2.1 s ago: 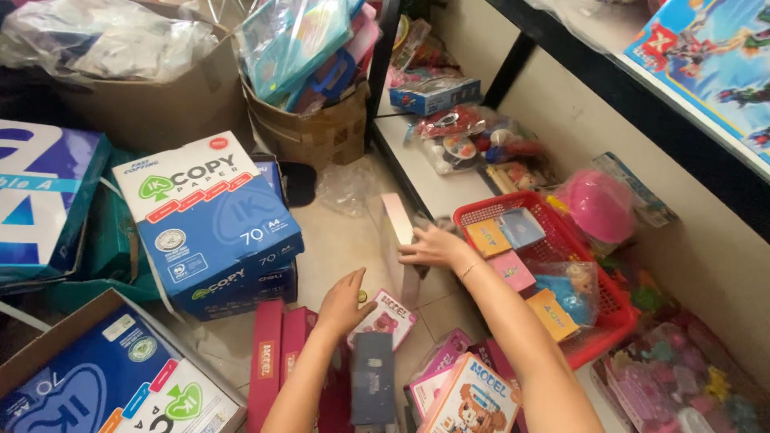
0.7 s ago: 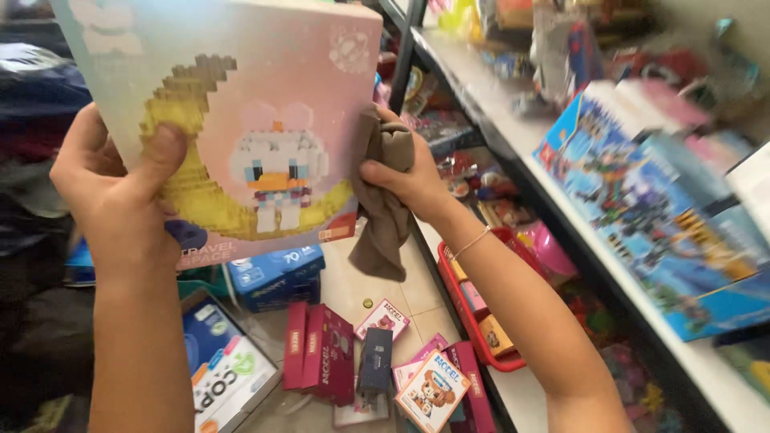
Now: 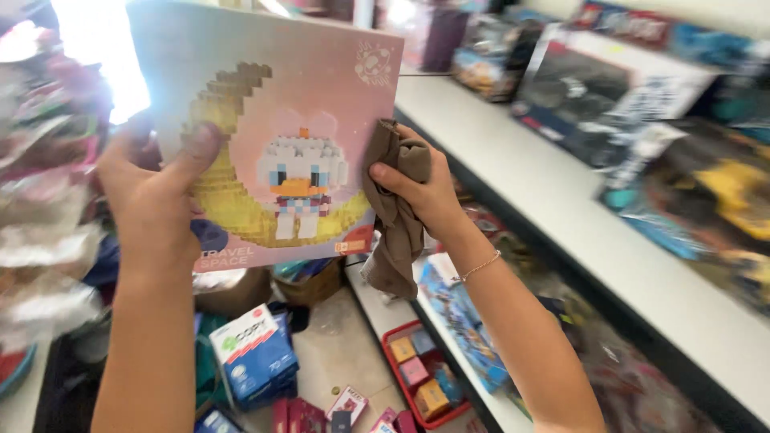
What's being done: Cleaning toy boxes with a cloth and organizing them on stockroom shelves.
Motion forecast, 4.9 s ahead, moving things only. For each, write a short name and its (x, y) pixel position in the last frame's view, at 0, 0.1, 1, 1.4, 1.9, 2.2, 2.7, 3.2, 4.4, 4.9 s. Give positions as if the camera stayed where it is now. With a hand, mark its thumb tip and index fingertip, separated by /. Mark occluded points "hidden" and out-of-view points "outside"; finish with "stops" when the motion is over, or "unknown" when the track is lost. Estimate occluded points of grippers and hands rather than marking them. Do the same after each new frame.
pastel duck-on-moon toy box: (271, 138) (296, 98) hidden outside outside outside outside outside outside outside
gray-brown cloth: (397, 204) (440, 189) hidden hidden outside outside outside outside outside outside
left hand: (215, 128)/(196, 102) (238, 71)/(214, 38) unknown
right hand: (375, 169)/(377, 129) (421, 145)/(421, 99) unknown

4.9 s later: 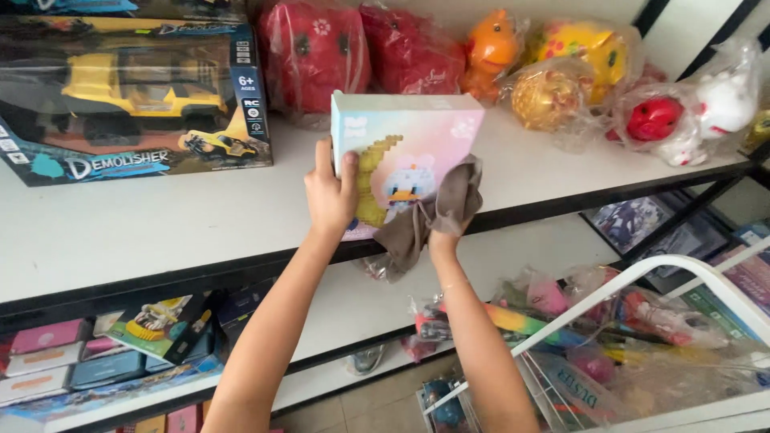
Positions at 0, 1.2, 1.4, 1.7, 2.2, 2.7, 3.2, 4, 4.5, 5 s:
pastel duck-on-moon toy box: (399, 166) (420, 161) (402, 164) (408, 165) (411, 159) (412, 159) (409, 157) (396, 148) (394, 164) (400, 184)
gray-brown cloth: (433, 216) (378, 223) (421, 177) (349, 218) (413, 183) (399, 226) (449, 176) (417, 192) (427, 196) (427, 196)
left hand: (353, 150)/(342, 140) (395, 162)/(363, 108) (382, 159)/(359, 118) (372, 146)/(355, 114) (384, 143)/(369, 114) (386, 148)/(363, 121) (416, 178)/(370, 147) (430, 212)/(388, 167) (406, 208)/(363, 146) (354, 183)/(302, 131)
right hand: (455, 180)/(480, 173) (371, 203)/(404, 173) (416, 159)/(438, 141) (370, 198)/(393, 163) (380, 189)/(403, 163) (365, 208)/(384, 185) (398, 166)/(387, 149) (415, 122)/(401, 114) (452, 146)/(445, 128) (436, 224)/(458, 187)

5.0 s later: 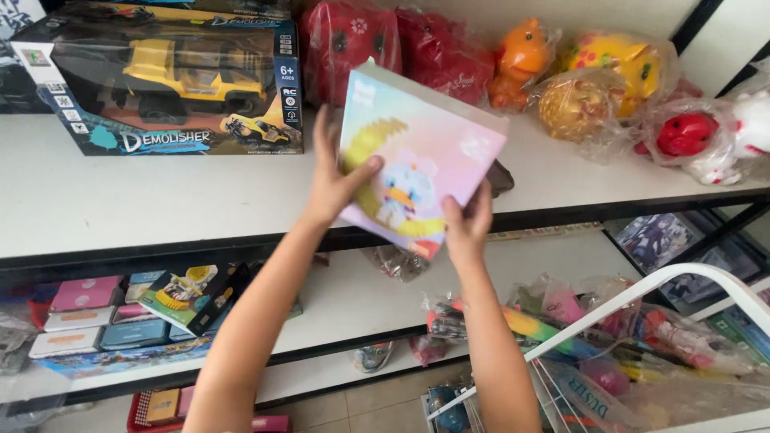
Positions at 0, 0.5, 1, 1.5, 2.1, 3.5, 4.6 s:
pastel duck-on-moon toy box: (415, 162) (381, 273) (377, 300) (378, 297) (393, 292) (465, 252) (458, 218)
left hand: (376, 159)/(333, 111) (338, 279)/(325, 243) (341, 296)/(331, 268) (350, 296)/(347, 274) (376, 290)/(367, 272) (446, 260)/(443, 235) (430, 242)/(432, 239)
right hand: (445, 198)/(467, 169) (428, 284)/(426, 251) (417, 294)/(418, 270) (413, 301)/(415, 279) (419, 294)/(423, 282) (432, 267)/(470, 261) (440, 234)/(468, 227)

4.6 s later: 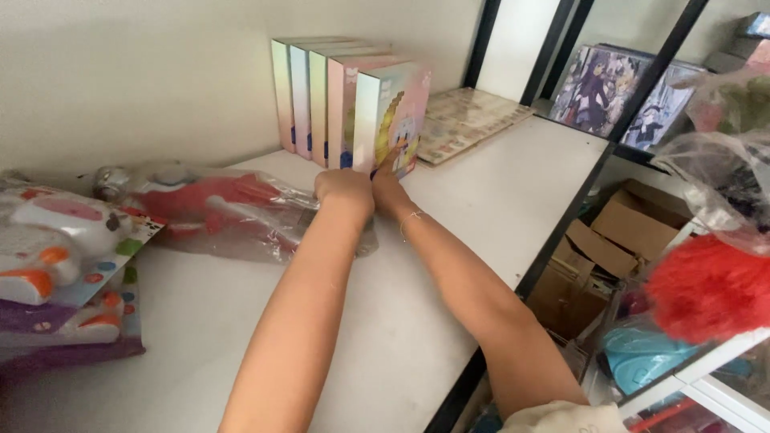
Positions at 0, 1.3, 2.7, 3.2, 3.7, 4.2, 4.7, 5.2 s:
pastel duck-on-moon toy box: (391, 123) (382, 128) (501, 4) (501, 4) hidden hidden hidden hidden
left hand: (358, 198)/(357, 192) (352, 162)/(330, 144) unknown
right hand: (364, 183)/(409, 145) (372, 140)/(385, 127) unknown

